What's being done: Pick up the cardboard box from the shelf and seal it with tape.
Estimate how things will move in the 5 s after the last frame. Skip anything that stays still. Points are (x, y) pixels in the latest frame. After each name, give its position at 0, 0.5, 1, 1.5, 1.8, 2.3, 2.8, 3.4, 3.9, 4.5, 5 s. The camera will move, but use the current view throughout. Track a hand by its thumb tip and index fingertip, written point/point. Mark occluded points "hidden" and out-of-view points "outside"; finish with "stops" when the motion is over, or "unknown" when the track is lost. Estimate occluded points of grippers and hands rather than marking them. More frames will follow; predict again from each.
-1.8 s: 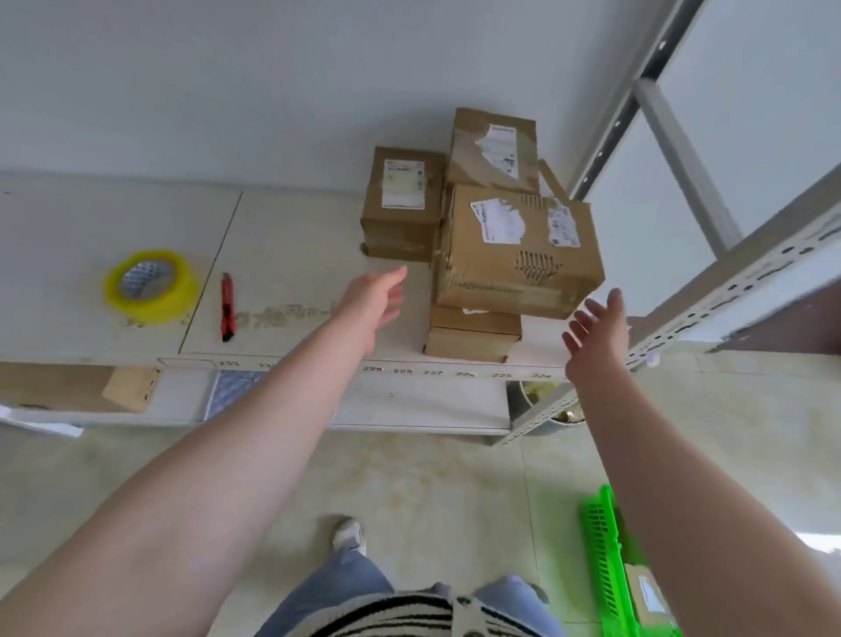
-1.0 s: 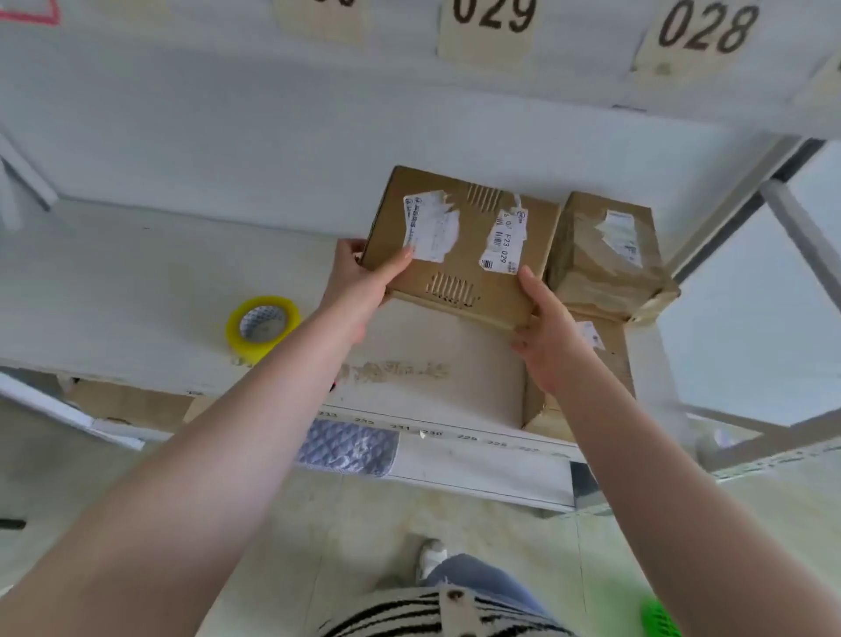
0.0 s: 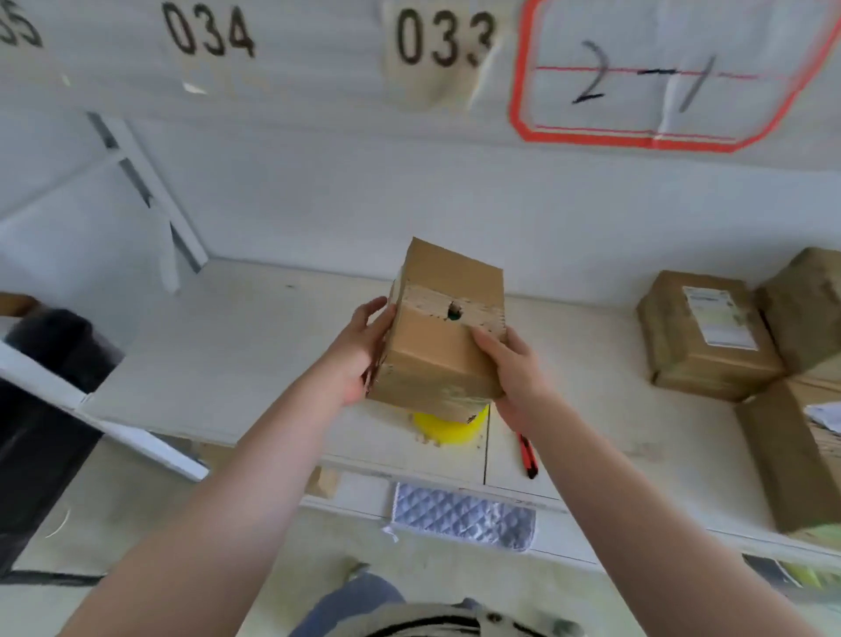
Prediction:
cardboard box with a small hole: (440, 328) (331, 375) (358, 384) (370, 377) (370, 377) (370, 377) (370, 377) (370, 377) (370, 377) (372, 378) (380, 382)
yellow tape roll: (449, 415) (449, 415) (469, 385) (393, 353) (384, 351) (421, 341) (417, 348) (434, 377) (436, 379) (429, 375) (465, 399)
left hand: (393, 298)/(386, 303) (323, 359)/(323, 370) (348, 372)/(347, 375) (358, 313)/(378, 308) (359, 320)/(359, 318) (344, 293)/(338, 303) (337, 303)/(337, 308) (320, 350)/(319, 357) (335, 363)/(329, 370) (340, 359)/(324, 376) (340, 359)/(326, 380)
right hand: (472, 331)/(473, 324) (386, 369)/(387, 360) (450, 403)/(460, 383) (400, 385)/(400, 352) (388, 358)/(381, 349) (399, 326)/(429, 338) (382, 321)/(421, 338) (388, 338)/(426, 350) (390, 337)/(429, 350) (381, 337)/(425, 354) (408, 363)/(456, 370)

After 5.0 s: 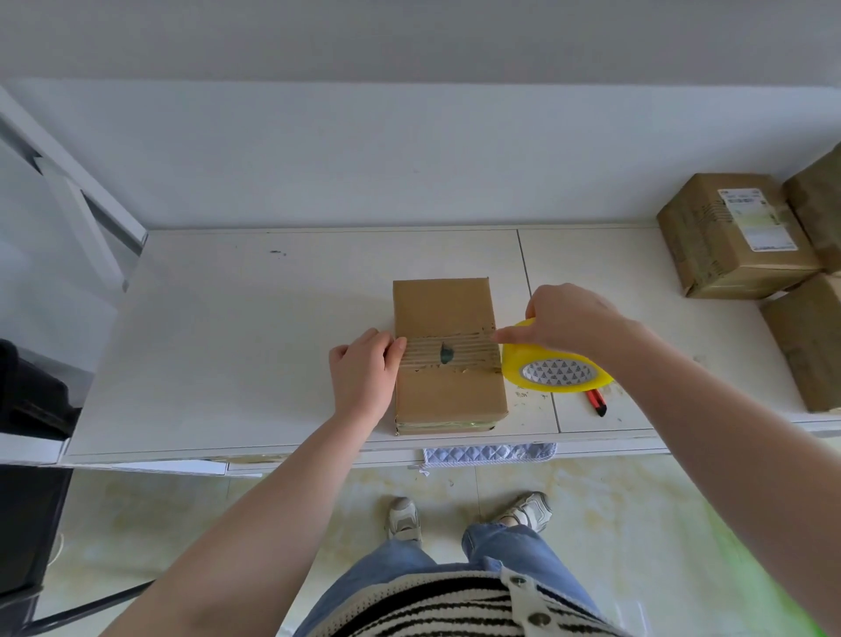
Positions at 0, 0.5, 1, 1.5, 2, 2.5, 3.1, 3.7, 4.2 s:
cardboard box with a small hole: (448, 355) (448, 355) (448, 354) (447, 354) (447, 356) (445, 354) (441, 354) (414, 345) (392, 345)
yellow tape roll: (557, 360) (555, 374) (546, 381) (544, 382) (543, 383) (541, 381) (541, 382) (504, 354) (462, 344)
left hand: (395, 337)/(386, 365) (395, 338)/(387, 365) (379, 355)/(373, 374) (474, 316)/(448, 265) (444, 314)/(420, 267) (468, 314)/(444, 270) (471, 339)/(438, 293) (419, 335)/(386, 285) (407, 322)/(347, 294)
right hand: (488, 332)/(535, 327) (492, 349)/(534, 351) (481, 357)/(522, 364) (481, 357)/(528, 365) (479, 358)/(524, 358) (479, 357)/(524, 357) (478, 356)/(522, 360) (439, 328)/(492, 327) (406, 293)/(445, 313)

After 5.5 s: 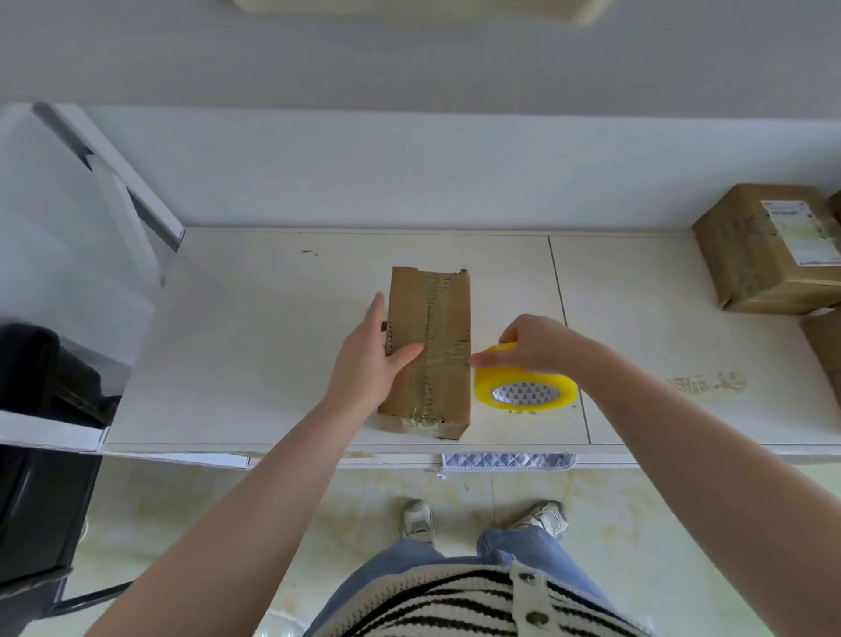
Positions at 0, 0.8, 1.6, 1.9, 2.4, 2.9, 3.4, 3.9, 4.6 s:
cardboard box with a small hole: (427, 352) (447, 350) (438, 345) (432, 347) (429, 346) (433, 347) (451, 339) (446, 338) (399, 340)
yellow tape roll: (524, 380) (535, 367) (546, 355) (520, 351) (538, 370) (527, 376) (541, 337) (562, 342) (504, 353)
left hand: (418, 341)/(380, 292) (440, 332)/(414, 285) (408, 320)/(390, 305) (402, 322)/(408, 341) (399, 330)/(400, 360) (453, 343)/(384, 288) (465, 319)/(426, 285) (464, 327)/(410, 290) (365, 333)/(369, 312)
right hand: (464, 359)/(507, 366) (497, 327)/(504, 332) (494, 320)/(543, 338) (458, 310)/(497, 313) (472, 350)/(511, 335) (472, 358)/(514, 362) (490, 298)/(518, 312) (483, 317)/(553, 318) (448, 335)/(501, 333)

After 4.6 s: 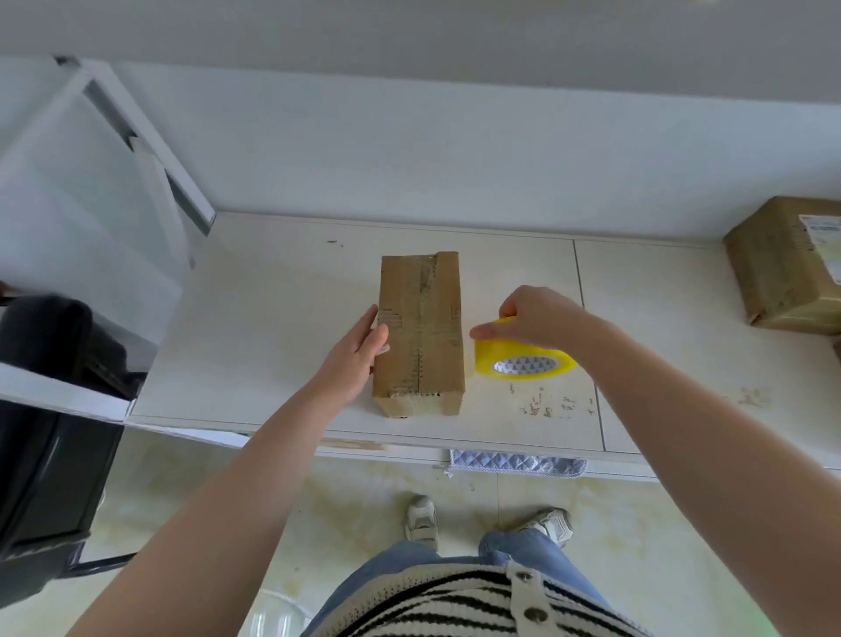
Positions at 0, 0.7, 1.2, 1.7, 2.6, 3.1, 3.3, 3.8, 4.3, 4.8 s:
cardboard box with a small hole: (419, 332) (426, 278) (493, 267) (470, 343) (463, 352) (474, 351) (477, 349) (491, 351) stops
yellow tape roll: (524, 352) (512, 328) (626, 312) (538, 345) (513, 336) (523, 321) (502, 313) (494, 317) (527, 326) (559, 348)
left hand: (387, 323)/(391, 304) (429, 269)/(399, 240) (487, 266)/(475, 260) (436, 327)/(417, 275) (434, 381)/(443, 327) (439, 372)/(448, 316) (442, 373)/(445, 325) (470, 374)/(470, 304) (436, 390)/(467, 330) (514, 336)/(530, 318)
right hand: (469, 331)/(522, 332) (463, 304)/(513, 317) (551, 279)/(605, 294) (467, 314)/(508, 312) (438, 317)/(475, 302) (450, 300)/(500, 302) (427, 287)/(485, 289) (429, 280)/(469, 292) (492, 324)/(508, 321) (534, 361)/(530, 348)

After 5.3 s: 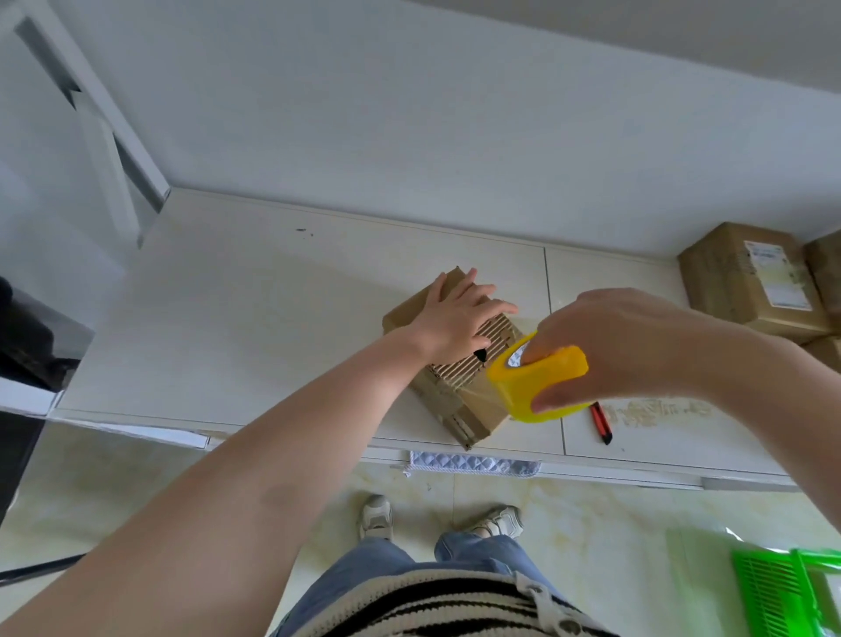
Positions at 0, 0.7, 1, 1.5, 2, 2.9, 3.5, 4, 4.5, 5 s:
cardboard box with a small hole: (460, 355) (464, 355) (470, 356) (466, 361) (476, 361) (446, 325) (451, 325) (454, 356) stops
yellow tape roll: (539, 378) (528, 412) (536, 418) (546, 374) (544, 329) (533, 321) (555, 309) (556, 376) stops
left hand: (484, 335)/(512, 310) (476, 345)/(489, 355) (471, 331)/(474, 360) (460, 387)/(459, 353) (440, 400)/(459, 370) (432, 321)/(446, 305) (444, 320)/(420, 282) (428, 348)/(428, 298) (422, 326)/(396, 319) (430, 333)/(392, 298)
right hand: (529, 411)/(500, 359) (503, 443)/(497, 383) (512, 450)/(509, 391) (524, 382)/(532, 362) (520, 330)/(520, 316) (488, 277)/(519, 297) (502, 309)/(538, 293) (512, 338)/(526, 351) (507, 331)/(523, 345) (501, 338)/(530, 356)

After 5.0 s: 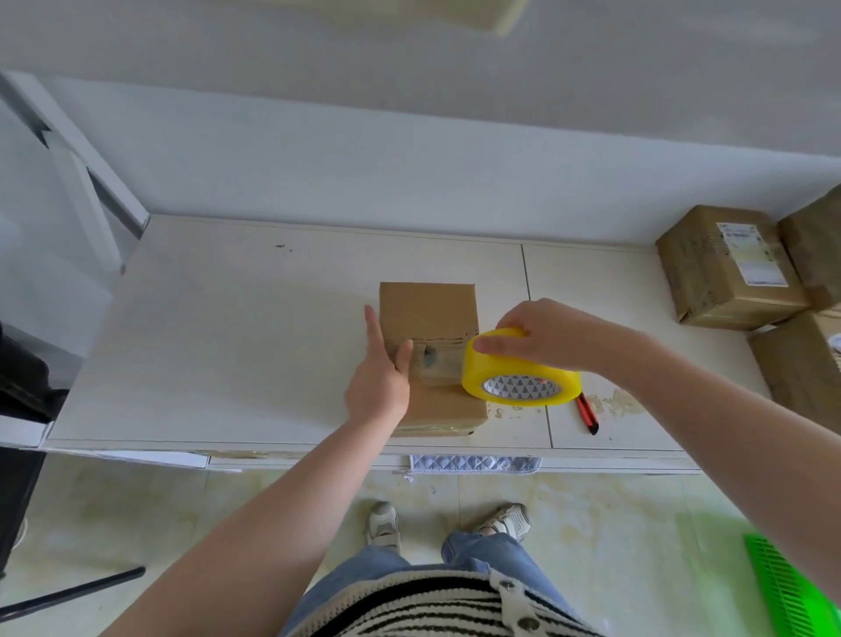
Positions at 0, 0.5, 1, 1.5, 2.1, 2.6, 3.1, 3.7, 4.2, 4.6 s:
cardboard box with a small hole: (431, 357) (423, 354) (413, 348) (410, 348) (410, 346) (409, 346) (410, 346) (396, 348) stops
yellow tape roll: (520, 370) (539, 379) (519, 375) (519, 375) (523, 361) (515, 356) (508, 361) stops
red utility knife: (583, 408) (583, 408) (583, 408) (583, 408) (583, 408) (583, 408) (582, 373) (516, 373) (511, 350) (573, 382)
left hand: (405, 338)/(366, 307) (385, 337)/(356, 306) (410, 325)/(367, 276) (432, 334)/(415, 286) (453, 347)/(423, 290) (453, 349)/(423, 291) (455, 349)/(423, 290) (439, 349)/(407, 291) stops
right hand: (469, 339)/(502, 354) (477, 366)/(521, 368) (455, 366)/(500, 361) (456, 363)/(502, 364) (479, 357)/(522, 357) (501, 324)/(518, 321) (572, 374)/(576, 372) (491, 355)/(505, 367) (496, 323)/(502, 346) (584, 356)/(589, 349)

